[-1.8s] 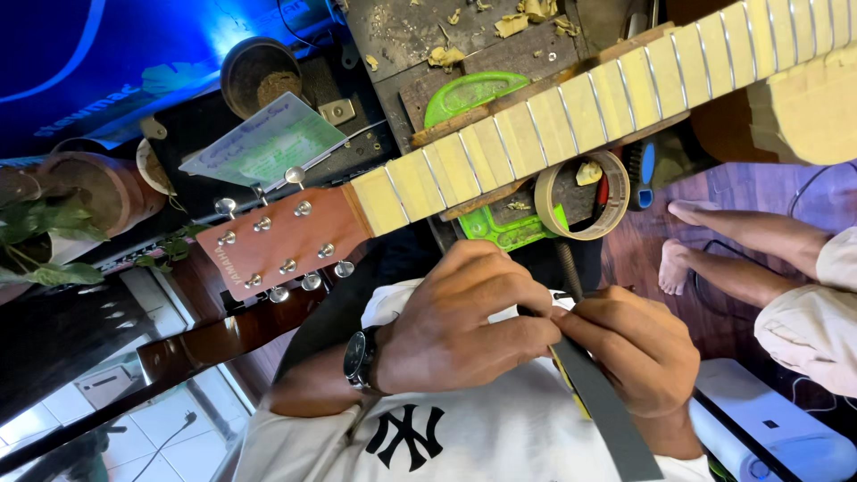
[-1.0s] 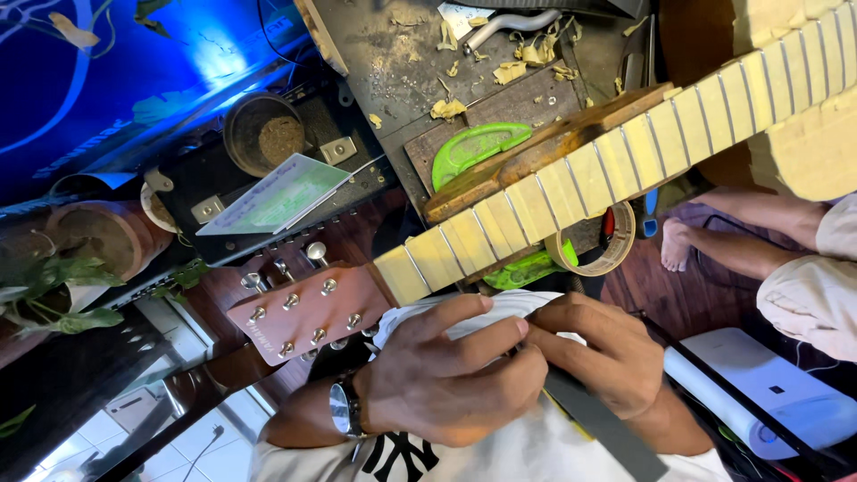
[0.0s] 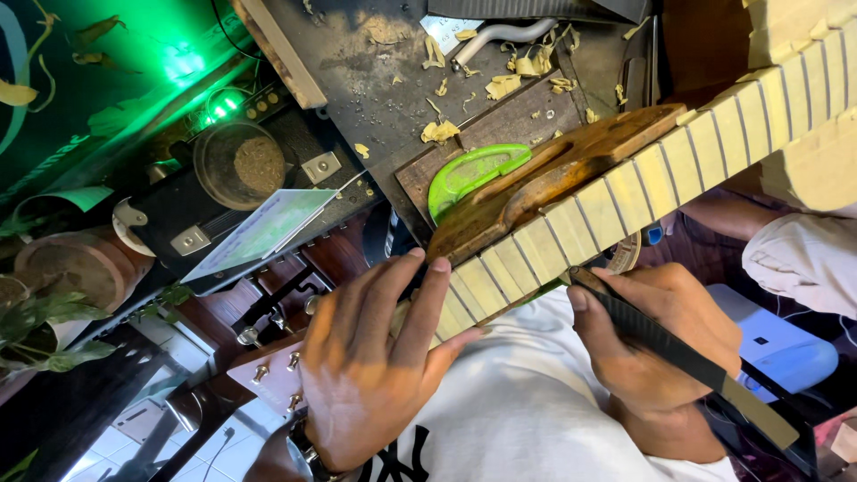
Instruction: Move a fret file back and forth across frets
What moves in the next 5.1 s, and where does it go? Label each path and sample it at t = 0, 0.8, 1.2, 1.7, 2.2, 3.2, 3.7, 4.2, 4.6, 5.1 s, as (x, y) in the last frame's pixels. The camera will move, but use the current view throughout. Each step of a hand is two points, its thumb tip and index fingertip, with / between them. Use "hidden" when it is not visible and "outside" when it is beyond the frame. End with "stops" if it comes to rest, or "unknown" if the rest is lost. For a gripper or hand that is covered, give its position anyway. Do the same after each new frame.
fret file wrapped with dark sandpaper strip: (674, 351) (656, 351) (622, 266) (599, 245) (622, 279) (649, 355) (656, 339) (625, 283) (609, 259) (650, 329)
right hand: (582, 280)/(590, 266) (573, 273)/(597, 269) (538, 219)/(556, 219) (541, 215)/(562, 213) (551, 224)/(578, 219) (577, 281)/(601, 277) (570, 270)/(587, 268) (544, 231)/(564, 225) (547, 217)/(567, 219) (570, 258)/(591, 255)

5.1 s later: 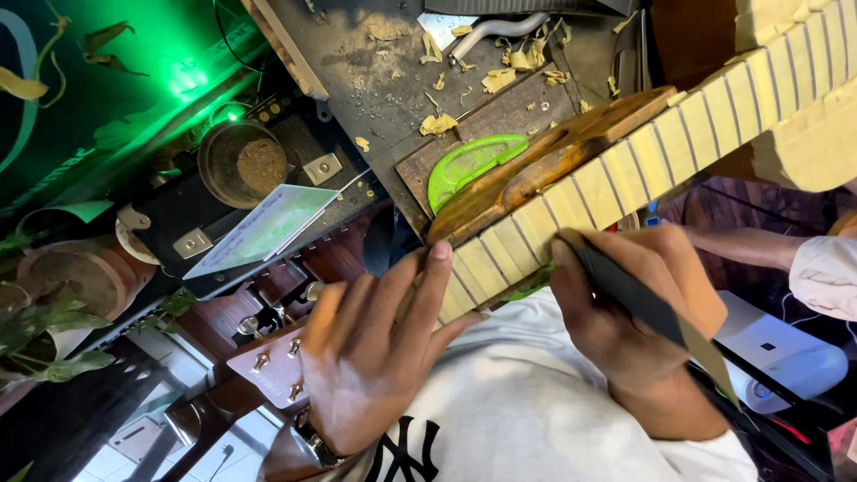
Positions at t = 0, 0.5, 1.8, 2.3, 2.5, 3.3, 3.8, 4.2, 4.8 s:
fret file wrapped with dark sandpaper strip: (645, 303) (651, 332) (688, 423) (745, 446) (717, 458) (635, 442) (698, 453) (699, 451) (691, 446)
left hand: (489, 314)/(439, 249) (487, 313)/(439, 246) (582, 473)/(550, 420) outside/(628, 450) outside/(662, 455) (565, 436)/(558, 401) (603, 401)/(603, 376) (621, 408)/(621, 379) (649, 434)/(642, 402)
right hand: (564, 237)/(584, 232) (570, 259)/(596, 253) (597, 400)/(618, 376) outside/(635, 432) outside/(662, 435) (597, 463)/(626, 405) (605, 445)/(649, 410) (658, 453)/(670, 412) (656, 416)/(640, 386)

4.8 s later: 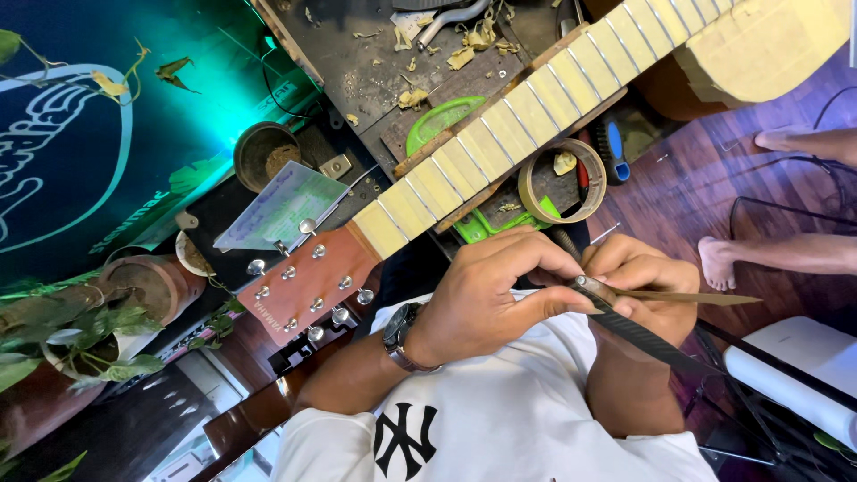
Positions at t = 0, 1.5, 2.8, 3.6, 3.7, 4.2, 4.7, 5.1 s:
fret file wrapped with dark sandpaper strip: (643, 319) (600, 350) (586, 267) (582, 217) (585, 218) (502, 121) (519, 156) (561, 226)
left hand: (589, 297)/(583, 272) (533, 333)/(533, 303) (410, 236)/(357, 174) (374, 218)/(360, 175) (373, 218)/(361, 174) (379, 219)/(361, 174) (374, 218)/(363, 174) (372, 219)/(365, 174)
right hand: (613, 304)/(600, 284) (534, 331)/(538, 304) (510, 230)/(524, 210) (504, 189)/(518, 176) (506, 190)/(520, 178) (444, 116)/(476, 140) (461, 135)/(479, 128) (499, 187)/(517, 176)

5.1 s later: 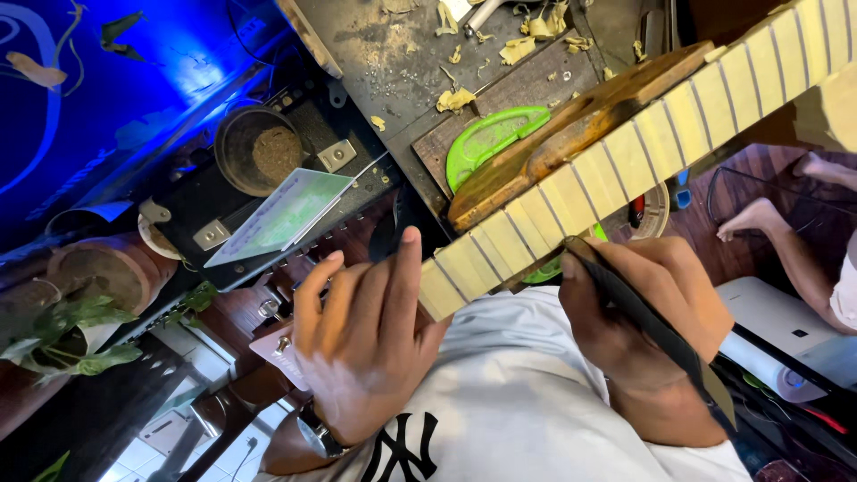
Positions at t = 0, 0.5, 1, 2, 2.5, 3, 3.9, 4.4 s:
fret file wrapped with dark sandpaper strip: (648, 319) (652, 310) (637, 284) (580, 205) (581, 218) (620, 261) (624, 288) (600, 250)
left hand: (419, 289)/(412, 235) (400, 296)/(418, 233) (392, 295)/(419, 233) (440, 282)/(416, 234) (423, 281)/(417, 233) (440, 289)/(418, 232) (475, 307)/(415, 232) (465, 301)/(413, 230)
right hand: (569, 254)/(593, 244) (570, 243)/(585, 234) (559, 225)/(572, 214) (530, 176)/(540, 178) (531, 186)/(544, 170) (546, 218)/(567, 203) (560, 242)/(574, 227) (550, 210)/(558, 211)

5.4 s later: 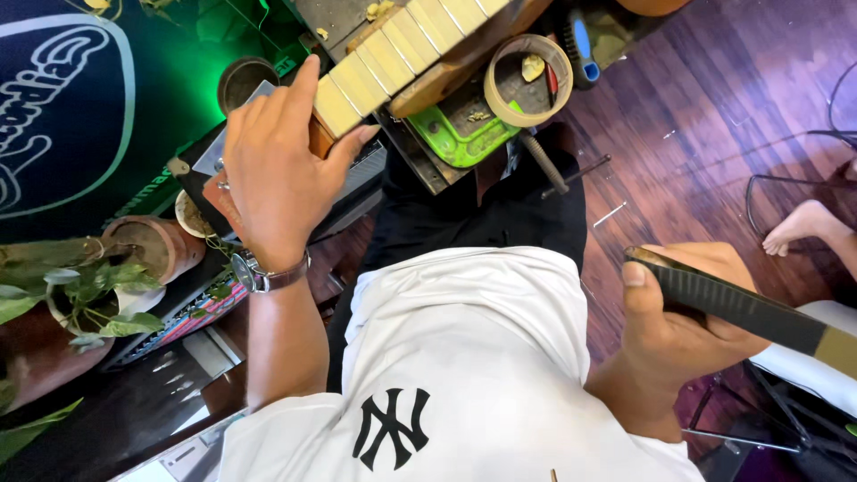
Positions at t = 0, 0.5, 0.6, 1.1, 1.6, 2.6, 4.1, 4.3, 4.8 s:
fret file wrapped with dark sandpaper strip: (737, 305) (751, 346) (749, 343) (674, 302) (573, 259) (566, 188) (561, 164) (560, 171) (491, 213)
left hand: (375, 124)/(310, 59) (373, 127)/(307, 60) (373, 127)/(306, 60) (368, 129)/(310, 59) (435, 243)/(434, 196) (490, 177)/(488, 158) (494, 156)/(488, 141) (481, 161)/(488, 146) (439, 163)/(457, 180)
right hand: (635, 253)/(648, 292) (648, 294)/(661, 293) (644, 288)/(661, 285) (581, 262)/(598, 253) (492, 251)/(497, 218) (496, 199)/(513, 164) (512, 201)/(525, 152) (529, 187)/(528, 169) (476, 181)/(477, 182)

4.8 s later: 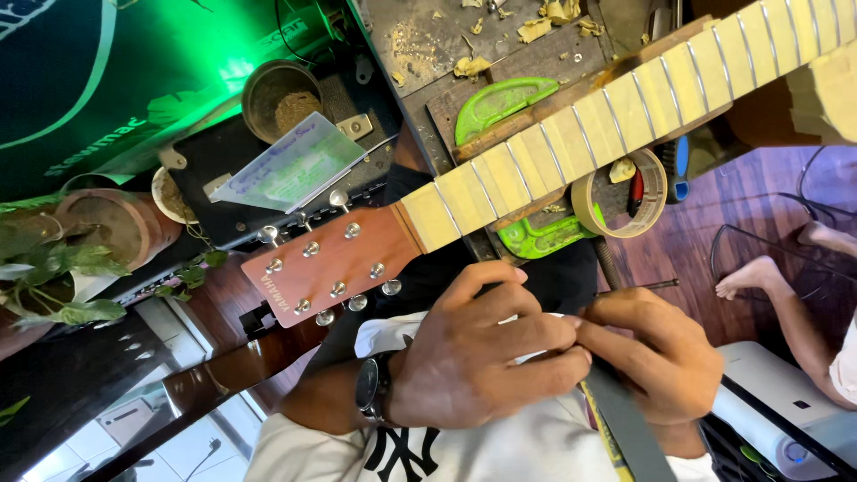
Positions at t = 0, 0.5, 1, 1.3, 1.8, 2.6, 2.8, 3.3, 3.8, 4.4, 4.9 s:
fret file wrapped with dark sandpaper strip: (613, 408) (562, 395) (613, 300) (618, 269) (610, 265) (590, 245) (543, 143) (550, 162) (559, 166) (544, 151) (541, 160)
left hand: (565, 339)/(579, 358) (510, 325)/(523, 352) (426, 272)/(398, 235) (424, 249)/(396, 186) (425, 246)/(400, 186) (423, 241)/(404, 189) (410, 227)/(399, 190) stops
right hand: (590, 349)/(576, 329) (531, 338)/(524, 320) (527, 243)/(552, 226) (542, 210)/(566, 199) (539, 199)/(558, 194) (529, 177)/(545, 171) (490, 109)/(512, 106) (498, 116)/(523, 104) (507, 121)/(523, 126) (499, 114)/(519, 100) (495, 116)/(518, 101)

